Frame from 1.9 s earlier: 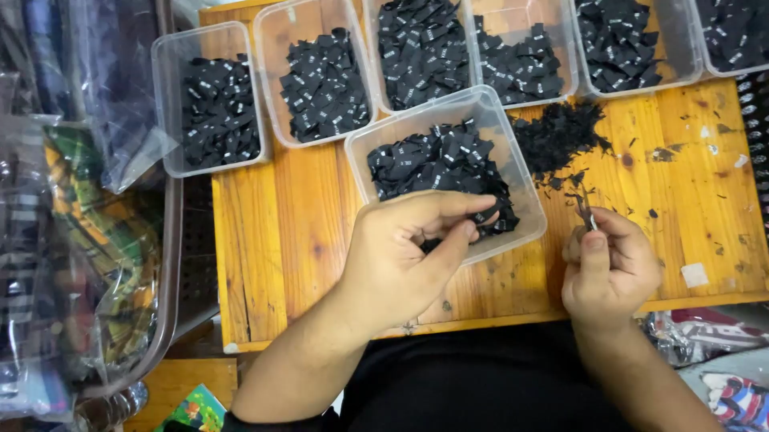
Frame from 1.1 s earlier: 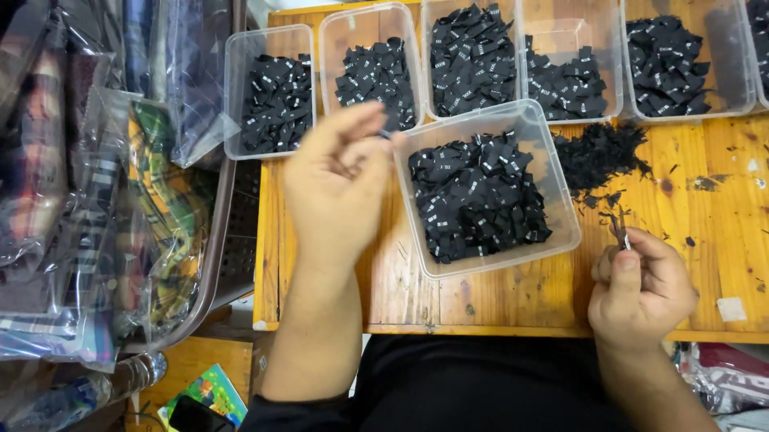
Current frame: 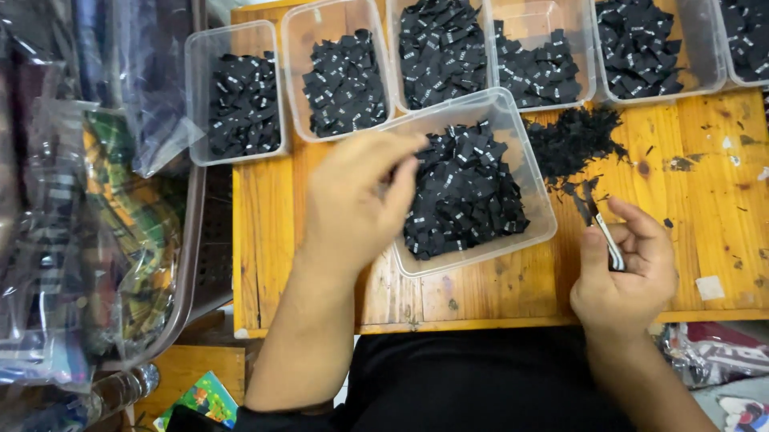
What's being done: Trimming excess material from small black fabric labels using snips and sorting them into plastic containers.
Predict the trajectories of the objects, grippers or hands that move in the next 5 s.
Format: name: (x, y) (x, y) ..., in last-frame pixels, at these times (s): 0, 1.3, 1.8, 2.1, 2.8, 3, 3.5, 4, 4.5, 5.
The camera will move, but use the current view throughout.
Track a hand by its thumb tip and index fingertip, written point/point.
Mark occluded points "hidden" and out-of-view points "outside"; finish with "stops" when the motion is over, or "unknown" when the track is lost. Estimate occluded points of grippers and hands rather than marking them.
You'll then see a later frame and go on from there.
metal thread snips: (604, 234) (616, 233) (622, 234) (640, 228) (536, 201) (539, 190) (560, 185) (544, 190) (527, 192) (487, 250)
small black fabric label: hidden (458, 183) (472, 185) (483, 195) (490, 205) (488, 204) (484, 199) (491, 200) (491, 200) (478, 208)
left hand: (412, 158)/(426, 143) (467, 182)/(477, 186) (467, 190)/(472, 192) (481, 205)/(469, 184) (478, 218)/(483, 171) (479, 216)/(487, 172) (484, 215)/(484, 181) (479, 212)/(491, 187) (483, 212)/(496, 191) (472, 199)/(481, 197)
right hand: (592, 227)/(618, 205) (603, 225)/(618, 216) (612, 227)/(628, 216) (616, 229)/(639, 198) (512, 206)/(506, 194) (513, 192)/(512, 197) (528, 184)/(529, 184) (520, 191)/(514, 183) (518, 195)/(511, 198) (492, 245)/(486, 212)

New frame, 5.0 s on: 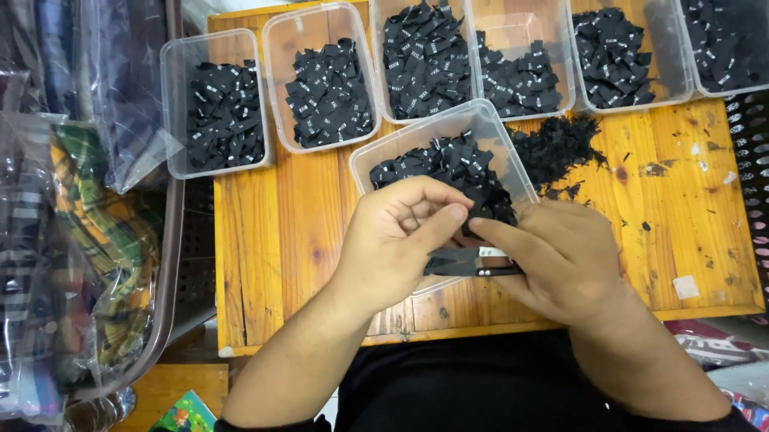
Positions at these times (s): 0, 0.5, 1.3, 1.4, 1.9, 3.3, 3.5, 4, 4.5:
metal thread snips: (478, 260) (540, 232) (516, 212) (514, 212) (513, 210) (541, 200) (540, 201) (533, 212) (591, 187)
small black fabric label: (469, 220) (483, 219) (481, 212) (481, 212) (486, 215) (495, 220) (493, 220) (492, 229) (476, 206)
left hand: (462, 210)/(471, 209) (475, 222)/(483, 214) (475, 218)/(479, 213) (476, 218)/(481, 215) (478, 221)/(482, 214) (495, 234)/(490, 227) (492, 235)/(484, 225) (486, 233)/(485, 228) (482, 224)/(483, 186)
right hand: (483, 255)/(476, 222) (512, 231)/(509, 212) (499, 214)/(493, 208) (500, 216)/(491, 211) (498, 212)/(494, 206) (507, 214)/(508, 203) (506, 214)/(509, 203) (504, 223)/(501, 189) (550, 195)/(558, 194)

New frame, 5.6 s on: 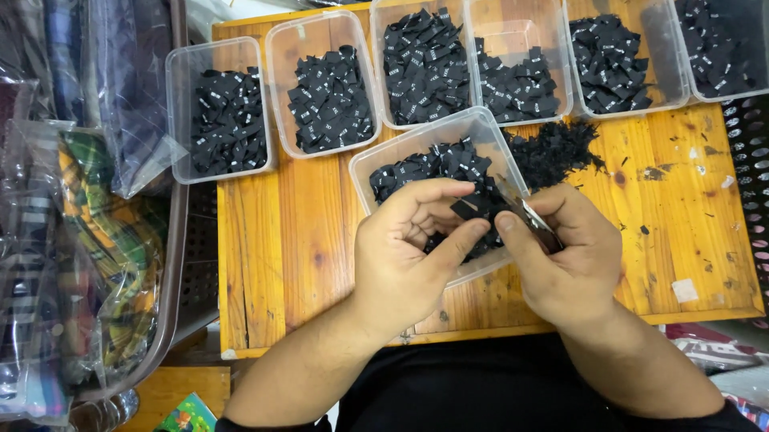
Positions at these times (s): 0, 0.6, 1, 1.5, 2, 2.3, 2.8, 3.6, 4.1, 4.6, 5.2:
metal thread snips: (530, 220) (515, 219) (522, 207) (535, 209) (529, 215) (523, 218) (524, 220) (532, 232) (528, 240) (528, 241) (535, 234)
small black fabric label: (469, 208) (463, 207) (472, 212) (472, 211) (481, 210) (487, 218) (484, 219) (490, 229) (486, 248) (479, 254) (483, 238)
left hand: (483, 226)/(470, 190) (474, 226)/(464, 188) (485, 232)/(467, 197) (472, 224)/(465, 199) (463, 213)/(464, 188) (480, 225)/(480, 217) (481, 233)/(475, 222) (486, 245)/(482, 235) (491, 278)/(498, 236) (494, 276)/(495, 247) (475, 241)/(477, 225)
right hand: (506, 216)/(522, 226) (497, 221)/(496, 214) (500, 215)/(501, 217) (504, 212)/(511, 210) (500, 218)/(507, 218) (498, 220)/(505, 223) (493, 220)/(499, 217) (494, 235)/(503, 224) (491, 257)/(499, 251) (488, 259)/(496, 254) (492, 249)/(502, 231)

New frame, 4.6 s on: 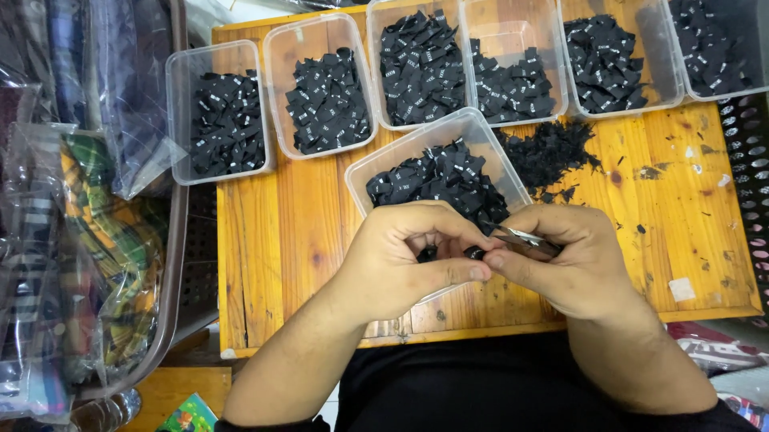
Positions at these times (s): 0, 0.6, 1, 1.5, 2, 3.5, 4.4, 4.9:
metal thread snips: (525, 239) (532, 232) (538, 231) (571, 195) (547, 226) (542, 237) (557, 225) (541, 229)
small black fabric label: (476, 252) (480, 236) (483, 232) (479, 223) (487, 229) (482, 222) stops
left hand: (490, 274)/(491, 244) (472, 238)/(473, 223) (472, 237)/(470, 222) (473, 232)/(472, 215) (481, 242)/(465, 214) (470, 223)/(470, 210) (458, 217)/(456, 207) (465, 226)/(462, 215)
right hand: (486, 257)/(493, 252) (489, 247)/(499, 229) (497, 243)/(502, 230) (535, 207)/(514, 201) (501, 229)/(503, 231) (495, 229)/(496, 219) (491, 240)/(496, 225) (484, 238)/(485, 228)

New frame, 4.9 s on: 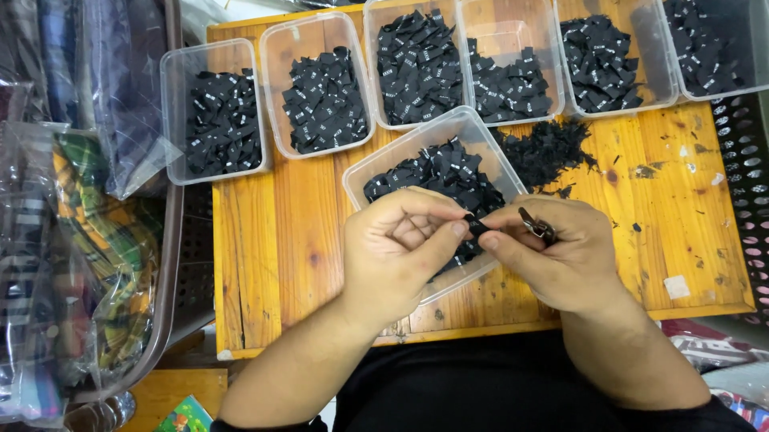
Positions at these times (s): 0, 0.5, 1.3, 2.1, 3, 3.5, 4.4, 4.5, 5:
metal thread snips: (538, 228) (537, 233) (543, 234) (563, 226) (555, 224) (544, 230) (549, 227) stops
small black fabric label: (476, 226) (474, 226) (478, 230) (491, 234) (486, 230) (479, 235) (485, 226) stops
left hand: (464, 226)/(460, 215) (461, 226)/(457, 215) (471, 229)/(471, 232) (485, 251)/(480, 232) (483, 238)/(479, 227) (470, 237)/(469, 237) (477, 231)/(474, 225) stops
right hand: (482, 238)/(483, 228) (479, 240)/(485, 233) (484, 235)/(488, 228) (501, 234)/(503, 229) (493, 238)/(496, 227) (486, 239)/(488, 229) (493, 232)/(496, 227) (494, 230)/(498, 225) (497, 227)/(502, 225)

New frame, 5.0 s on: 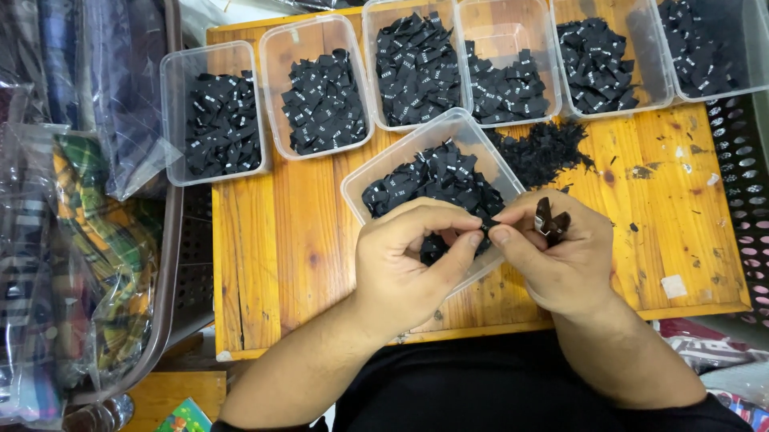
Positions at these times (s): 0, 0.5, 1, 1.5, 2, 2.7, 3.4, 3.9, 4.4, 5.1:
left hand: (479, 232)/(478, 224) (480, 235)/(480, 206) (474, 237)/(476, 240) (482, 234)/(482, 212) (483, 240)/(479, 226) (473, 244)/(475, 226) (473, 231)/(476, 225) (481, 238)/(482, 223) (476, 232)/(479, 229) (478, 232)/(477, 232)
right hand: (496, 227)/(500, 225) (494, 226)/(499, 223) (484, 238)/(490, 228) (495, 225)/(498, 227) (499, 227)/(501, 227) (485, 242)/(493, 227) (490, 231)/(494, 229) (491, 230)/(496, 230) (486, 234)/(491, 229) (493, 228)/(495, 228)

